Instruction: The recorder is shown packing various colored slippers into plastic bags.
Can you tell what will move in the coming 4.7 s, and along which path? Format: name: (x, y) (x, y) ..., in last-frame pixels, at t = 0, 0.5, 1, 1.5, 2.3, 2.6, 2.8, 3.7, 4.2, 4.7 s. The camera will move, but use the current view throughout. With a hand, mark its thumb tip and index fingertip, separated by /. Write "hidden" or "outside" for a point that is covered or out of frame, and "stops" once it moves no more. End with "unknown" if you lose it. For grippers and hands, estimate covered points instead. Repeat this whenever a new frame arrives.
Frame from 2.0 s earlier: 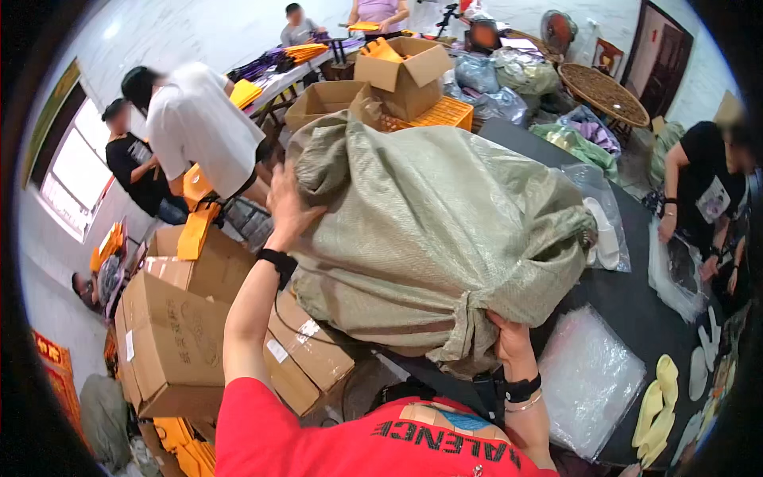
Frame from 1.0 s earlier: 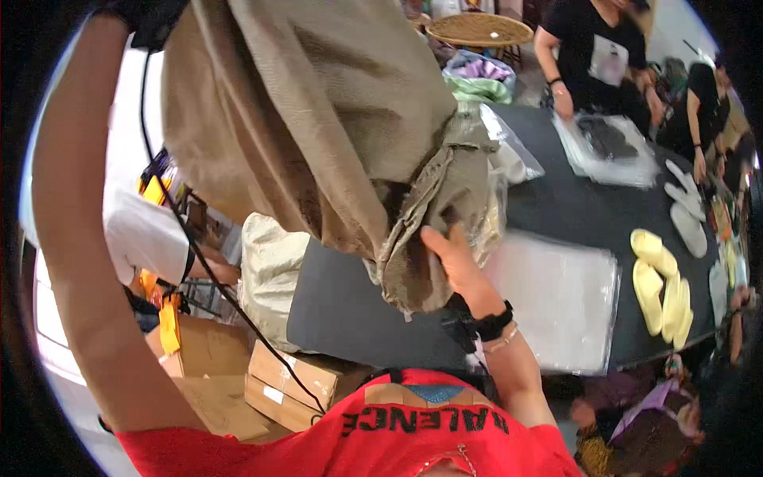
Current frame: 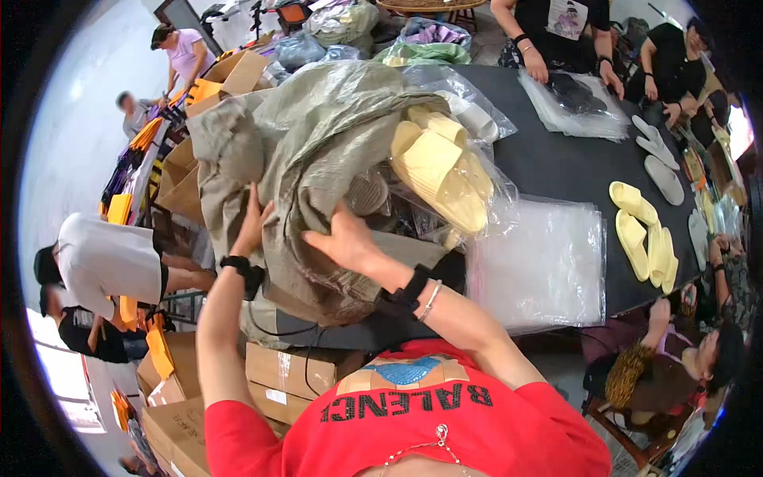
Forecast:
large green woven sack: (304, 191) (316, 192) (314, 184) (341, 190) stops
pair of yellow slippers: (441, 169) (441, 169) (441, 169) (505, 209) (542, 253) (539, 258) (535, 257) (567, 259) (573, 254) (575, 256)
clear plastic bag: (453, 181) (453, 181) (453, 181) (470, 215) (508, 254) (514, 258) (511, 259) (535, 266) stops
left hand: (275, 204)/(256, 182) (263, 192)/(256, 182) (332, 245)/(346, 221) (456, 277)/(458, 260) (499, 259)/(495, 242) (459, 226)/(459, 221) (456, 257)/(455, 244) (513, 264)/(502, 245) (534, 249)/(532, 236) (518, 239)/(514, 226)
right hand: (311, 233)/(331, 192) (368, 291)/(365, 258) (424, 297)/(422, 277) (518, 241)/(532, 236) (563, 300)/(547, 294) (579, 250)/(584, 238) (571, 257)/(576, 247) (592, 283)/(591, 282) (590, 278)/(583, 271) (590, 282)/(584, 275)

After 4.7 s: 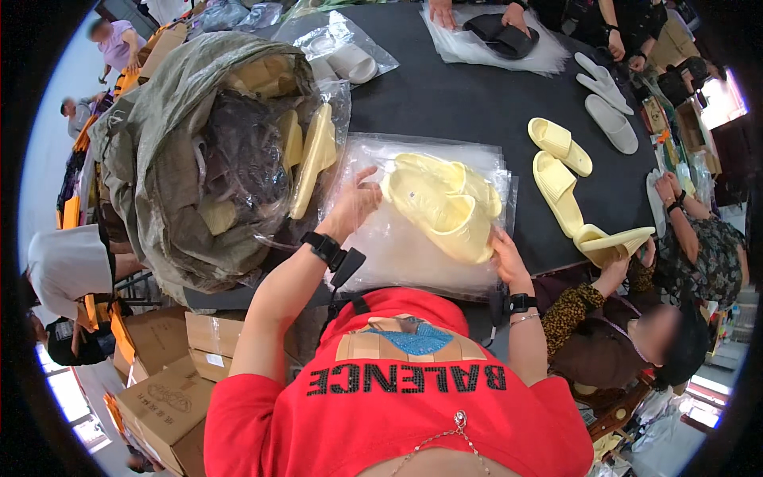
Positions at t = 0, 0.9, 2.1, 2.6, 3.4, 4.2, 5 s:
pair of yellow slippers: (444, 205) (433, 225) (436, 214) (447, 208) (437, 212) (429, 210) (434, 218)
left hand: (377, 187)/(377, 173) (364, 169)/(359, 167) (353, 165)/(342, 164) (345, 170)/(353, 174) (372, 251)/(373, 240) (352, 224)/(344, 192) (337, 231)/(340, 218)
right hand: (490, 235)/(484, 226) (486, 245)/(480, 240) (491, 233)/(485, 227) (496, 231)/(490, 229) (496, 222)/(493, 224) (498, 237)/(498, 241) (494, 244)/(495, 241)

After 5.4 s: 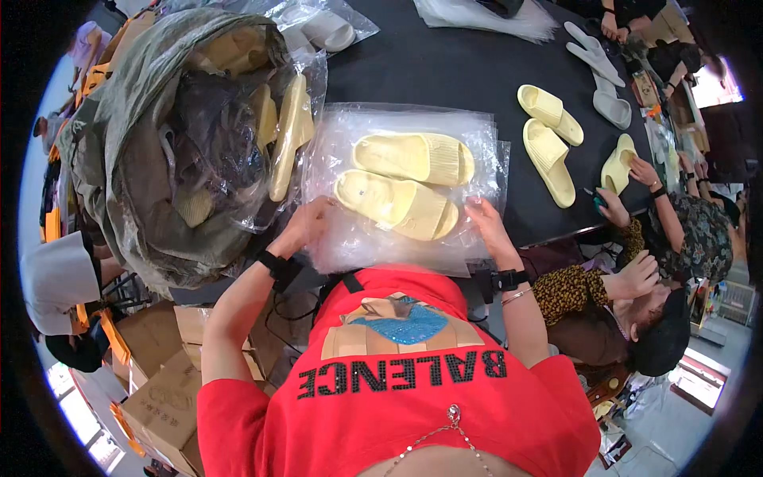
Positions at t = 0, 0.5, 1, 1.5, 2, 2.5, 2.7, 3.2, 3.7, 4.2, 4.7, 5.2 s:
pair of yellow slippers: (407, 184) (407, 182) (414, 182) (398, 167) (407, 185) (410, 185) (399, 174) (391, 182) (327, 180) (258, 106) (396, 192) (399, 182)
left hand: (324, 220)/(330, 204) (328, 220)/(337, 208) (385, 193)/(402, 171) (393, 175)/(402, 164) (404, 187)/(413, 177) (406, 190)/(417, 178) (397, 182)/(405, 168) (389, 189)/(397, 176) (324, 193)/(323, 180) (266, 105)/(265, 80) (394, 201)/(390, 189) (393, 188)/(392, 178)
right hand: (468, 208)/(468, 199) (468, 204)/(462, 204) (474, 195)/(461, 203) (501, 179)/(484, 188) (491, 177)/(487, 187) (492, 175)/(497, 189) (490, 175)/(492, 181) (490, 209)/(488, 214) (514, 219)/(513, 222) (504, 218)/(504, 220) (493, 229)/(495, 230) (445, 218)/(447, 205)

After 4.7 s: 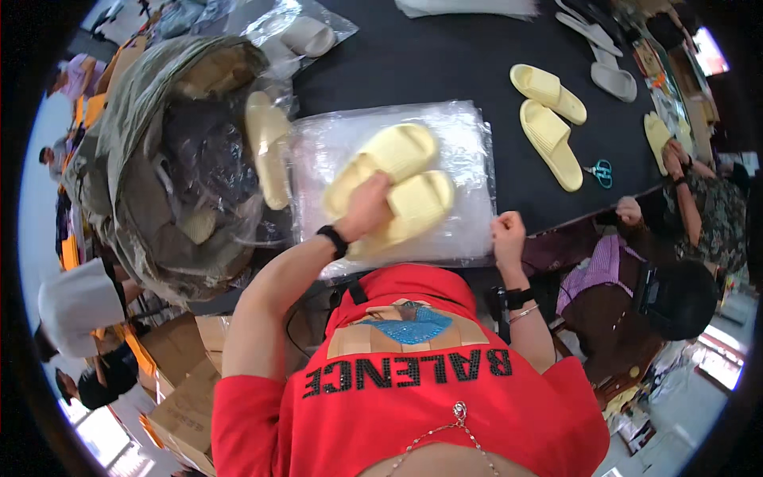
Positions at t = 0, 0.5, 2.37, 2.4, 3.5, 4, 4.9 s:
pair of yellow slippers: (390, 191) (392, 181) (404, 176) (401, 181) (515, 114) (555, 63) (555, 63)
pair of yellow slippers: (269, 145) (269, 145) (269, 145) (269, 145) (269, 145) (269, 145) (257, 135)
clear plastic bag: (267, 155) (267, 155) (267, 155) (267, 155) (267, 155) (267, 155) (256, 138)
left hand: (389, 200)/(384, 188) (385, 188)/(383, 177) (398, 184)/(407, 170) (397, 187)/(406, 173) (359, 162)/(365, 141) (304, 194)/(302, 179) (278, 173)/(256, 148)
right hand: (497, 219)/(499, 221) (445, 212)/(447, 198) (487, 164)/(489, 149) (482, 161)/(483, 148) (552, 124)/(553, 114) (499, 156)/(498, 148) (420, 239)/(417, 199)

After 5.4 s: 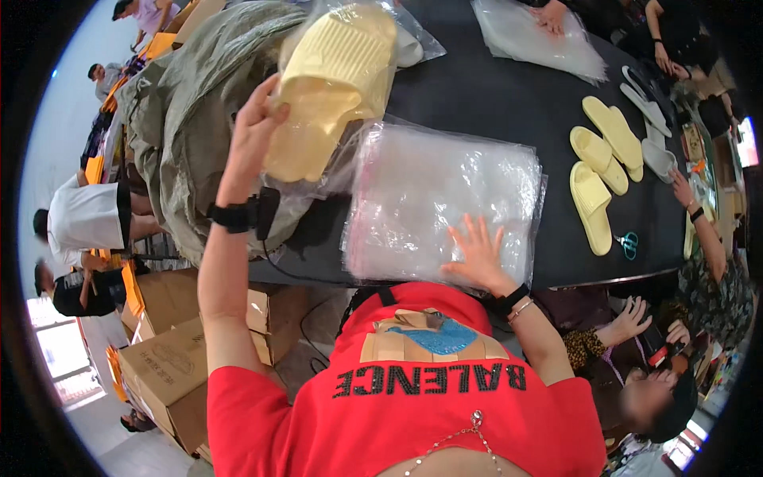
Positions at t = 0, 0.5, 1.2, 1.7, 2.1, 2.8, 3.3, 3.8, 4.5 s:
pair of yellow slippers: (331, 89) (438, 201) (440, 200) (441, 202) (424, 192) (435, 200) (445, 213) (385, 181) (325, 94)
clear plastic bag: (331, 101) (439, 198) (428, 197) (428, 198) (412, 196) (429, 202) (453, 216) (458, 214) (447, 207)
left hand: (289, 110)/(286, 80) (375, 141)/(386, 131) (363, 222)/(372, 215) (424, 197)/(430, 181) (413, 195)/(422, 180) (435, 203)/(436, 192) (436, 218)/(447, 205) (371, 186)/(367, 175) (326, 98)/(331, 78)
right hand: (447, 267)/(454, 229) (511, 209)/(512, 200) (492, 186)/(514, 165) (492, 184)/(502, 170) (485, 206)/(494, 183) (510, 204)/(514, 198) (542, 249)/(539, 251) (545, 259)/(542, 262) (524, 249)/(526, 238)

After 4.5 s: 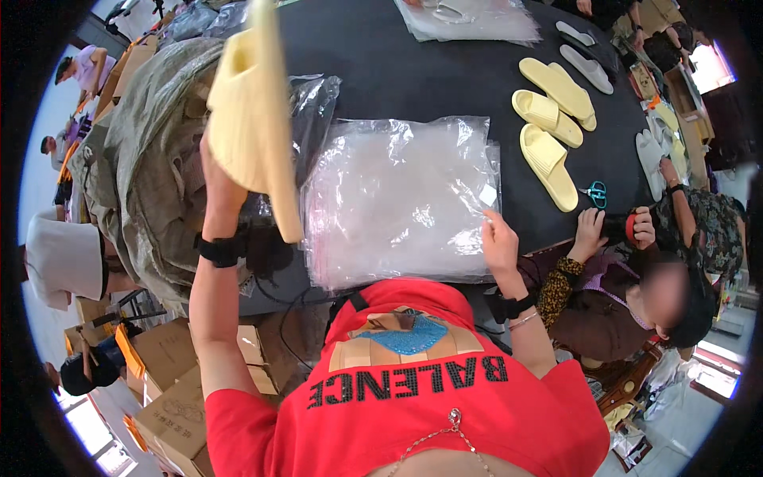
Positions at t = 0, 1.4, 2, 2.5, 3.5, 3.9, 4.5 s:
pair of yellow slippers: (254, 119) (335, 173) (421, 196) (548, 102) (572, 106) stops
left hand: (252, 123)/(254, 103) (323, 170)/(322, 163) (404, 201)/(414, 190) (377, 168)/(381, 158) (324, 209)/(298, 193) (339, 208)/(327, 204) (353, 209)/(327, 202)
right hand: (487, 224)/(487, 212) (422, 250)/(423, 215) (464, 201)/(466, 160) (580, 137)/(596, 133) (466, 182)/(487, 163) (475, 193)/(494, 190) (477, 199)/(485, 194)

